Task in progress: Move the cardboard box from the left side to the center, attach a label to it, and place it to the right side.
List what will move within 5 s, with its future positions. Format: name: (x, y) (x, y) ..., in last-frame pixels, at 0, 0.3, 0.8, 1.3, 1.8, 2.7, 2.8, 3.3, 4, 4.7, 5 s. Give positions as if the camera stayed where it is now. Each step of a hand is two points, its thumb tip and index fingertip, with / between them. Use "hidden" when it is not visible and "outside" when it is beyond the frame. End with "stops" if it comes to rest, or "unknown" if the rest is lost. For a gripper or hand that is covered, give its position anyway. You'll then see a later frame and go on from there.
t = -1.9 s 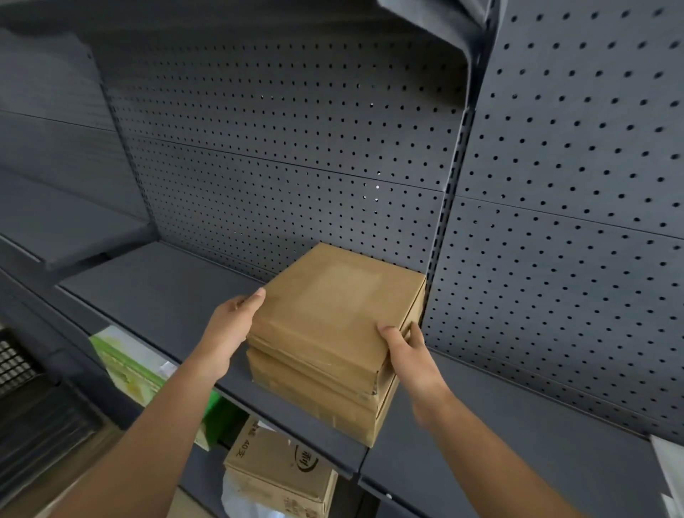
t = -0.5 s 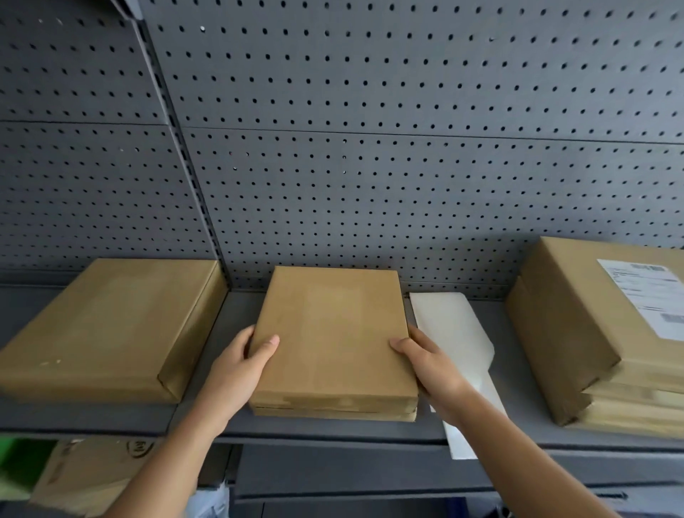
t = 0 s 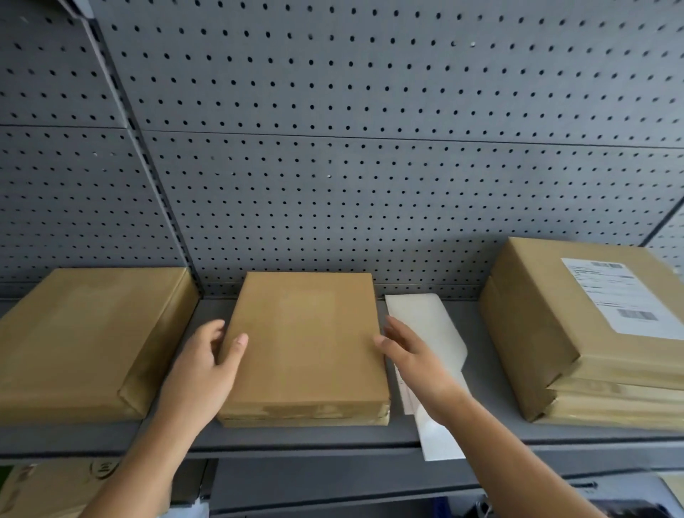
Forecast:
white shipping label: hidden hidden hidden hidden hidden (442, 309) (442, 314) (450, 335) (460, 348) (459, 352) (459, 345)
long white label backing strip: (431, 363) (431, 363) (431, 363) (451, 342) (446, 356) (449, 383) (446, 398) (449, 415) (466, 427) (466, 421) (462, 428)
left hand: (244, 335)/(226, 320) (332, 306)/(324, 282) (425, 316)/(433, 309) (416, 295)/(419, 318) (424, 268)/(435, 276) (416, 276)/(432, 296) (420, 282)/(431, 292) (435, 304)/(446, 297) (426, 284)/(446, 305) (426, 295)/(440, 307) (436, 285)/(451, 306)
right hand: (376, 336)/(376, 319) (444, 321)/(441, 304) (443, 331)/(460, 313) (476, 285)/(472, 265) (472, 351)/(467, 337) (467, 317)/(461, 287) (466, 331)/(459, 295) (470, 306)/(464, 286) (440, 301)/(433, 292) (443, 299)/(439, 298) (458, 299)/(451, 301)

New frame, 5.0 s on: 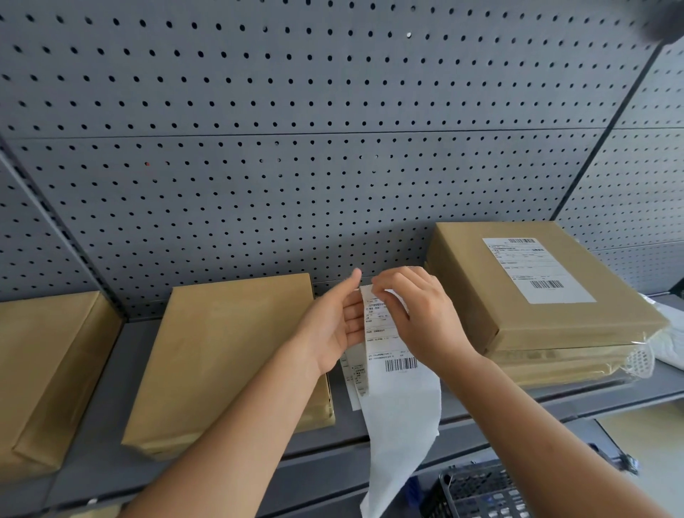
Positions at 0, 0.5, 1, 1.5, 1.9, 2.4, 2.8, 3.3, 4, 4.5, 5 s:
white shipping label: (392, 335) (377, 330) (412, 275) (397, 275) (320, 296) (229, 308) (226, 326) (237, 337) (238, 341) (236, 343) (232, 342)
long white label backing strip: (402, 417) (358, 413) (370, 390) (419, 396) (384, 382) stops
left hand: (366, 279)/(383, 297) (371, 304)/(374, 316) (359, 322)/(362, 315) (367, 315)/(380, 328) (294, 259)/(319, 277) (203, 283)/(214, 286) (194, 315)/(209, 317) (214, 325)/(210, 312) (221, 319)/(215, 286) (228, 322)/(229, 290) (212, 333)/(213, 300)
right hand: (387, 290)/(381, 293) (413, 283)/(403, 282) (456, 233)/(450, 227) (437, 211)/(432, 201) (333, 235)/(324, 231) (262, 261)/(266, 243) (259, 307)/(252, 312) (263, 317)/(268, 294) (270, 313)/(272, 301) (236, 326)/(245, 301) (245, 330)/(258, 298)

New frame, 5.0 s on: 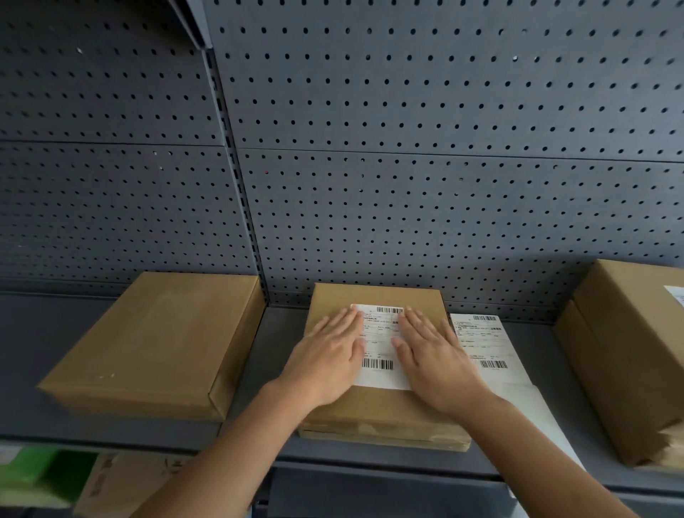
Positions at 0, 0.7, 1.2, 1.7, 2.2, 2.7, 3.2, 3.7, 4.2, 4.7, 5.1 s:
brown cardboard box: (381, 365) (381, 365) (381, 365) (379, 367) (421, 350) outside outside outside outside stops
white shipping label: (379, 345) (379, 349) (379, 349) (378, 349) (424, 330) outside outside outside outside stops
left hand: (364, 334)/(362, 302) (357, 367)/(353, 328) (344, 390)/(333, 345) (317, 341)/(314, 346) (363, 333)/(366, 322) (597, 274)/(598, 264) outside outside (535, 234)/(500, 218) (236, 280)/(221, 275) (96, 330)/(79, 323)
right hand: (395, 337)/(400, 308) (419, 368)/(424, 331) (414, 408)/(414, 364) (444, 355)/(459, 345) (485, 342)/(495, 322) outside outside outside outside (384, 258)/(383, 239) (242, 308)/(253, 284)

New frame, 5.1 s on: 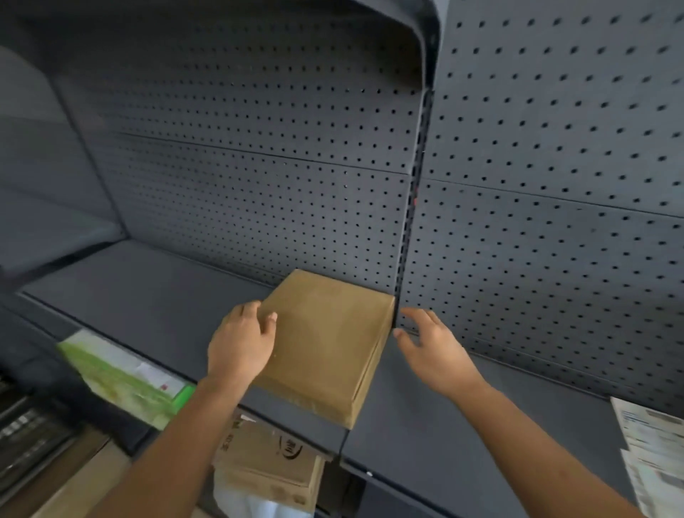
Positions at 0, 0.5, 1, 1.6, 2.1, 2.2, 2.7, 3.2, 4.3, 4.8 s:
brown cardboard box: (324, 344) (314, 348) (436, 376) (584, 443) (594, 452) stops
white shipping label: (652, 429) (652, 429) (652, 429) (652, 429) (652, 429) (652, 429) (652, 429) hidden outside outside
long white label backing strip: (660, 475) (660, 475) (660, 475) (660, 475) (660, 475) (660, 475) outside outside outside outside
left hand: (270, 313)/(255, 303) (263, 321)/(260, 330) (375, 339)/(370, 344) (480, 386)/(469, 399) (494, 395)/(457, 361) (523, 396)/(492, 356) outside outside outside outside
right hand: (393, 328)/(401, 306) (364, 346)/(371, 340) (502, 376)/(505, 372) (633, 444)/(631, 436) (671, 453)/(669, 437) outside outside outside outside outside

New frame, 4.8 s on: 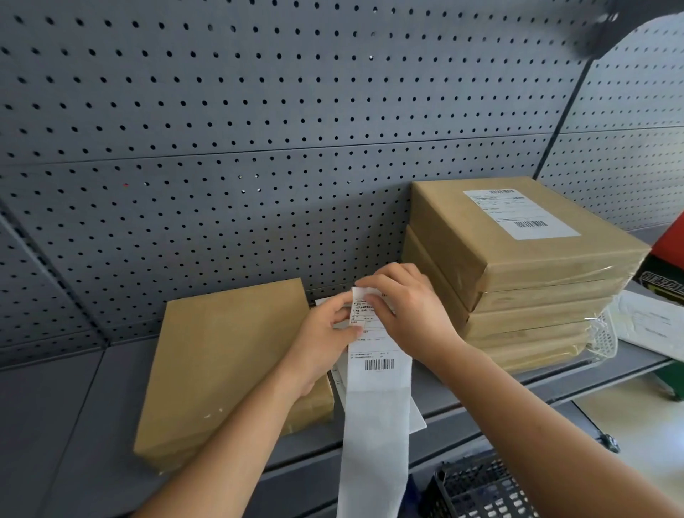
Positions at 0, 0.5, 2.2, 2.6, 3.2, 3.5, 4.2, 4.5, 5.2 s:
white shipping label: (376, 336) (380, 344) (370, 333) (391, 286) (396, 261) (389, 280) (281, 315) (246, 333) (243, 344)
long white label backing strip: (376, 422) (384, 420) (357, 418) (354, 398) (392, 398) (393, 410) (359, 370) stops
left hand: (362, 324)/(372, 295) (351, 292)/(369, 304) (358, 300)/(363, 309) (335, 310)/(345, 312) (363, 330)/(366, 335) (352, 311)/(350, 328) (246, 297)/(254, 299) (208, 319)/(217, 322) (211, 330)/(214, 338)
right hand: (372, 295)/(363, 282) (372, 298)/(361, 290) (387, 285)/(381, 284) (433, 240)/(424, 236) (465, 186)/(455, 175) (424, 203)/(421, 196) (277, 269)/(276, 231) (266, 312)/(263, 316) (261, 322)/(268, 305)

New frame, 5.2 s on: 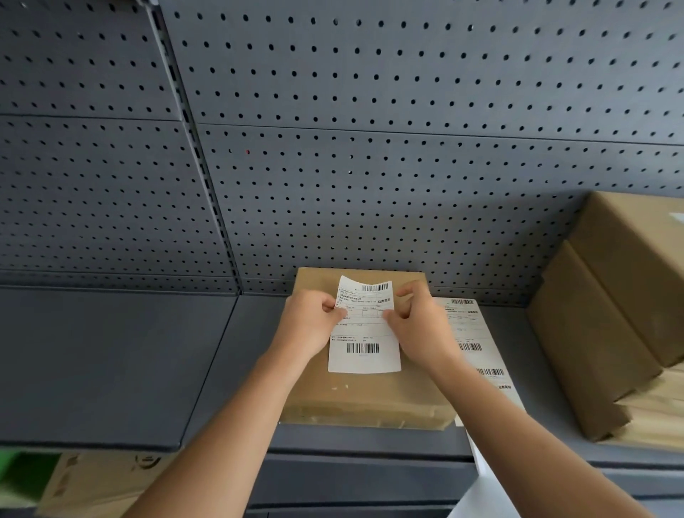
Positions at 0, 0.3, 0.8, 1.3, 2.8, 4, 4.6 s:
brown cardboard box: (363, 348) (363, 348) (363, 348) (363, 348) (363, 348) (451, 268) outside
white shipping label: (364, 326) (363, 328) (363, 335) (365, 330) (362, 334) (450, 238) outside
left hand: (342, 306)/(341, 314) (343, 309)/(335, 305) (361, 306)/(361, 278) (349, 307)/(346, 279) (340, 382)/(336, 336) (367, 254)/(382, 246) outside
right hand: (390, 310)/(398, 295) (388, 312)/(396, 298) (371, 312)/(365, 292) (385, 316)/(388, 287) (393, 396)/(393, 349) (548, 250)/(549, 237) outside

